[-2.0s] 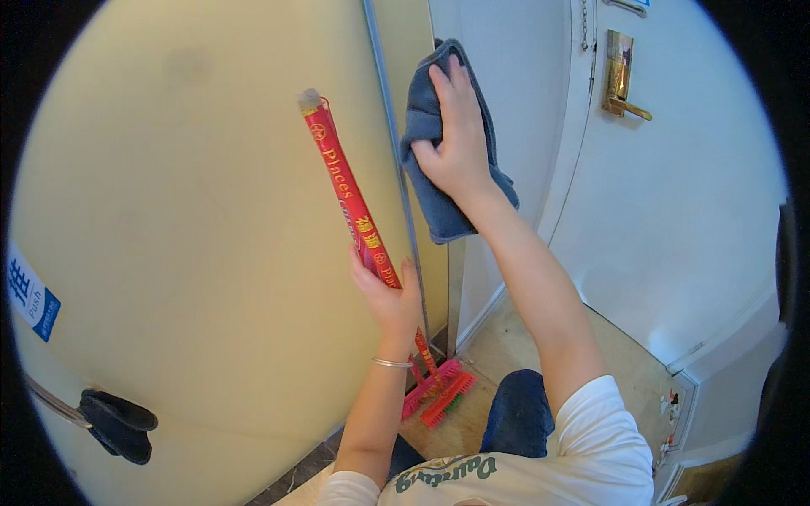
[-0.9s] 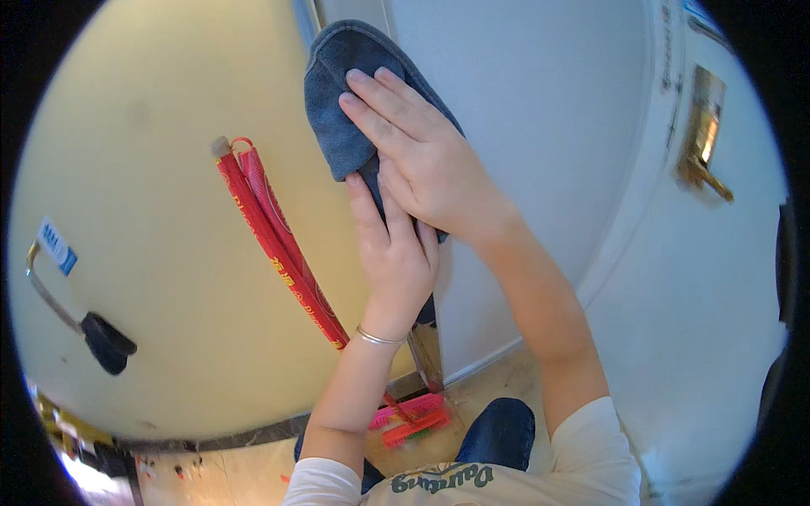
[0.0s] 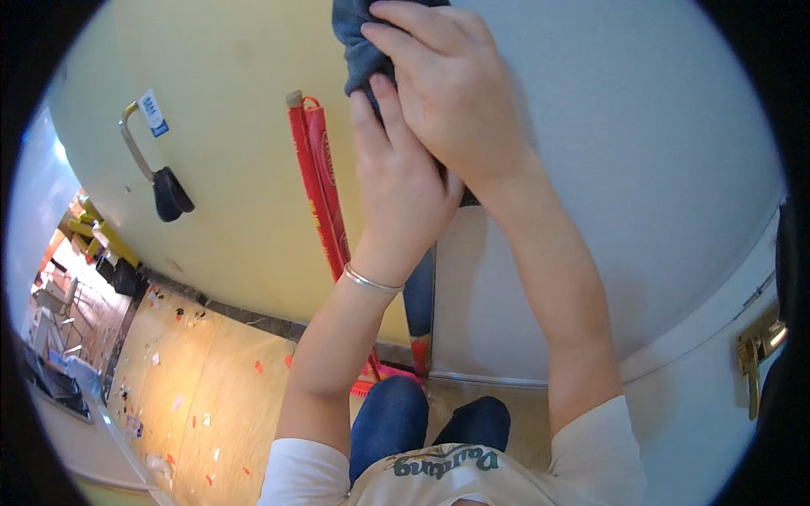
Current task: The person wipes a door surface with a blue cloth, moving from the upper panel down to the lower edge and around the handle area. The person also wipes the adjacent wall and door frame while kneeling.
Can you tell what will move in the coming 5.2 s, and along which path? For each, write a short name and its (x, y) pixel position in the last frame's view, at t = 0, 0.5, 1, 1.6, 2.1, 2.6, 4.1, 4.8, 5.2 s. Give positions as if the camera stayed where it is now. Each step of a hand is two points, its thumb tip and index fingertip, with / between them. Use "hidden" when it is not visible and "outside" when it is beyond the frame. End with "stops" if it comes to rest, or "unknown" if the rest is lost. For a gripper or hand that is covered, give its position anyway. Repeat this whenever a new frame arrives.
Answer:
blue cleaning cloth: (399, 70) (413, 153) (484, 172) (585, 215) (491, 144) (681, 242) (647, 252) (605, 247) (514, 302)
left hand: (453, 154)/(386, 85) (458, 229)/(392, 172) (496, 252)/(478, 188) (559, 275)/(564, 229) (492, 237)/(465, 195) (599, 271)/(605, 231) (590, 312)/(591, 279) (536, 281)/(549, 275) (456, 303)/(450, 302)
right hand: (395, 76)/(375, 39) (416, 183)/(403, 150) (493, 190)/(496, 158) (592, 220)/(606, 182) (470, 160)/(481, 104) (675, 218)/(717, 205) (616, 244)/(660, 213) (576, 241)/(599, 193) (499, 303)/(497, 273)

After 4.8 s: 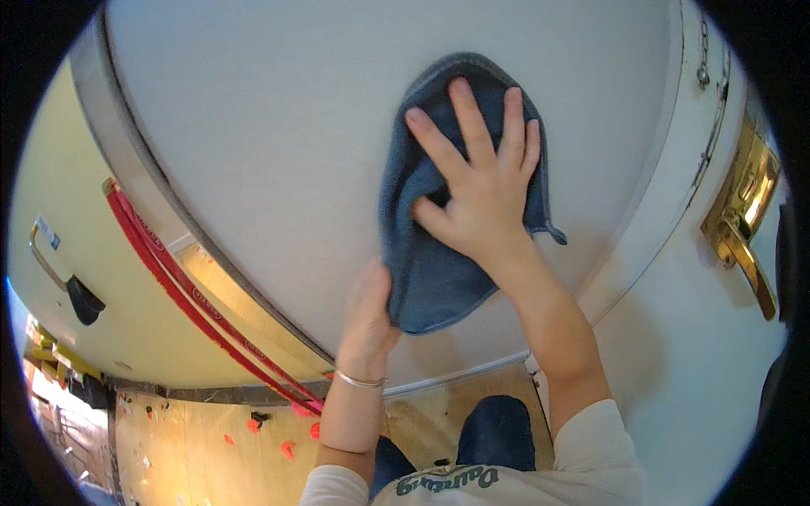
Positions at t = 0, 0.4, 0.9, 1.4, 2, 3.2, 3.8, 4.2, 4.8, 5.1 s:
blue cleaning cloth: (458, 196) (390, 301) (325, 192) (370, 300) (417, 352) (543, 264) (515, 331) (522, 323) (510, 349) (498, 362)
left hand: (385, 271)/(409, 257) (329, 322)/(323, 323) (329, 254)/(286, 215) (362, 302)/(320, 285) (406, 351)/(376, 349) (555, 259)/(570, 233) (521, 338)/(538, 324) (513, 334)/(524, 315) (492, 364)/(510, 349) (470, 376)/(478, 362)
right hand: (416, 204)/(402, 135) (379, 307)/(347, 277) (304, 213)/(275, 163) (375, 301)/(361, 280) (418, 356)/(409, 347) (548, 299)/(563, 279) (515, 344)/(530, 328) (508, 336)/(531, 313) (508, 345)/(528, 337) (484, 362)/(487, 355)

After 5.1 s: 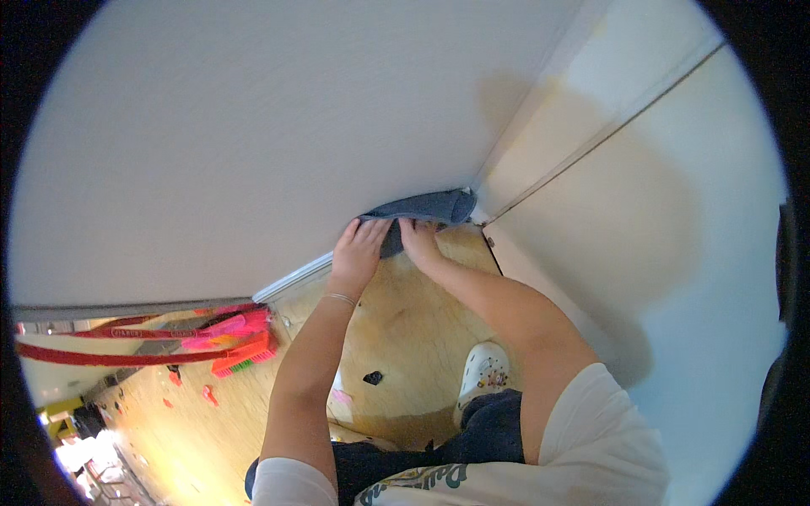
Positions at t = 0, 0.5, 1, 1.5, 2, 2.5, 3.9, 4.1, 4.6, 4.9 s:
blue cleaning cloth: (418, 215) (315, 213) (332, 249) (260, 251) (303, 268) (311, 268) (283, 259) (259, 253) (302, 268) (297, 273)
left hand: (378, 244)/(384, 220) (321, 239)/(265, 207) (281, 255)/(286, 262) (250, 232)/(197, 265) (268, 273)/(269, 286) (282, 271)/(275, 287) (254, 263)/(265, 248) (223, 262)/(222, 257) (289, 266)/(279, 278) (300, 273)/(288, 281)
right hand: (396, 218)/(400, 206) (338, 219)/(329, 199) (368, 254)/(348, 246) (314, 269)/(280, 259) (337, 287)/(303, 279) (342, 292)/(309, 277) (321, 275)/(303, 279) (298, 277)/(272, 286) (324, 283)/(291, 285) (328, 291)/(296, 272)

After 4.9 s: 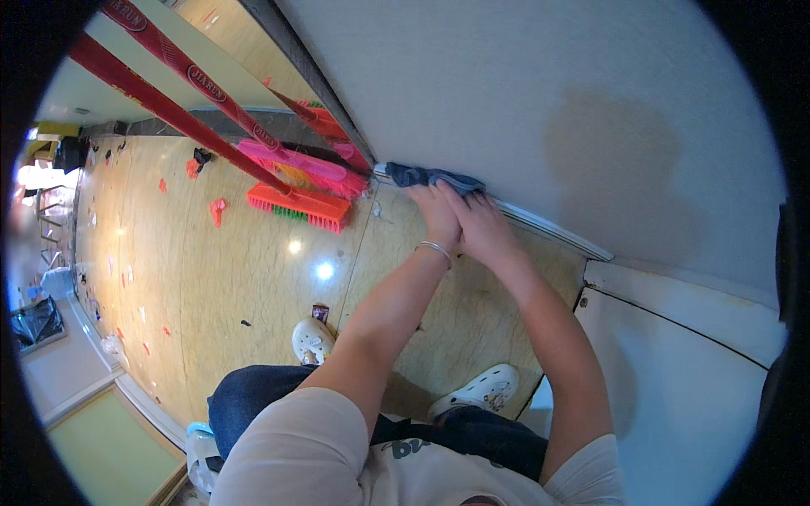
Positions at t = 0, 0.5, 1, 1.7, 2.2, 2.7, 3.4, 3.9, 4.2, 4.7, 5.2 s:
blue cleaning cloth: (435, 180) (411, 177) (510, 211) (453, 195) (544, 229) (553, 233) (575, 248) (555, 245) (544, 241) (526, 227) (471, 208)
left hand: (434, 182)/(409, 175) (393, 171)/(371, 165) (510, 211)/(484, 199) (431, 165)/(413, 160) (516, 214)/(519, 205) (530, 228)/(534, 220) (544, 237)/(548, 234) (532, 248)/(528, 242) (520, 245)/(520, 240) (500, 222)/(503, 214) (433, 197)/(425, 182)
right hand: (455, 224)/(445, 182) (433, 215)/(425, 180) (524, 252)/(527, 229) (467, 239)/(470, 206) (544, 226)/(568, 236) (532, 221)/(563, 230) (566, 226)/(590, 241) (560, 233)/(563, 236) (561, 231)/(554, 224) (545, 219)/(541, 221) (496, 206)/(491, 203)

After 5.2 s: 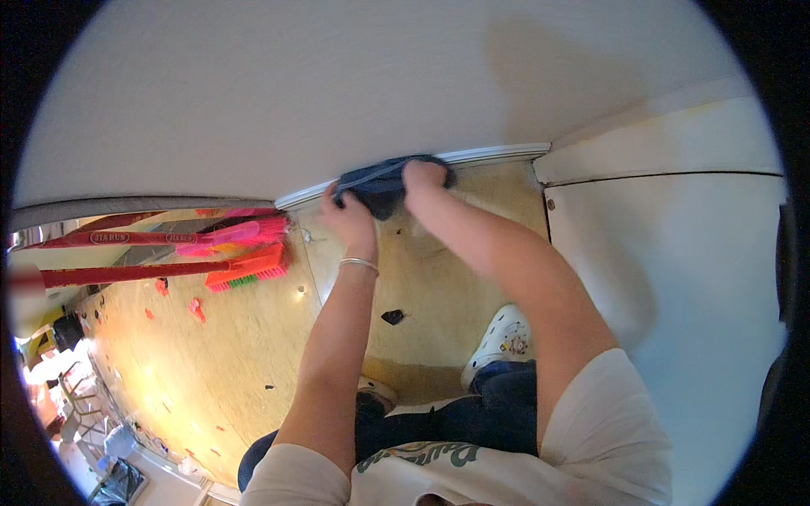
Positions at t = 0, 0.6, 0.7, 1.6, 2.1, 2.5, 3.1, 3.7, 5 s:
blue cleaning cloth: (389, 182) (390, 170) (401, 168) (326, 168) (314, 179) (285, 133) (353, 165) (433, 125) (670, 16)
left hand: (346, 195)/(333, 187) (387, 174)/(376, 167) (396, 166)/(386, 161) (363, 148)/(326, 142) (329, 151)/(311, 144) (342, 111)/(321, 101) (372, 176)/(349, 154) (437, 159)/(411, 135) (660, 61)/outside
right hand: (411, 167)/(408, 166) (419, 165)/(408, 169) (419, 169)/(414, 173) (385, 156)/(384, 135) (346, 203)/(335, 174) (326, 168)/(314, 112) (397, 185)/(394, 169) (444, 140)/(463, 105) unknown

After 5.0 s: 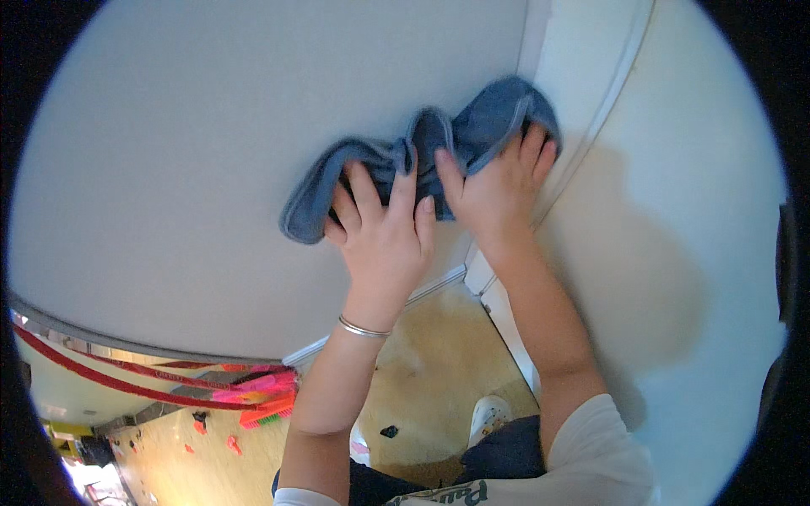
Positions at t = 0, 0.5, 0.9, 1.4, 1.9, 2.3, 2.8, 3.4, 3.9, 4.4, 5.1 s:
blue cleaning cloth: (424, 158) (426, 187) (166, 57) (145, 283) (110, 277) hidden hidden hidden hidden hidden hidden
left hand: (426, 202)/(406, 158) (433, 212)/(421, 179) (220, 58)/(157, 13) (162, 287)/(110, 274) (136, 275)/(75, 258) unknown
right hand: (439, 154)/(494, 110) (449, 220)/(480, 185) (248, 69)/outside (204, 297)/(186, 267) (163, 289)/(152, 262) unknown

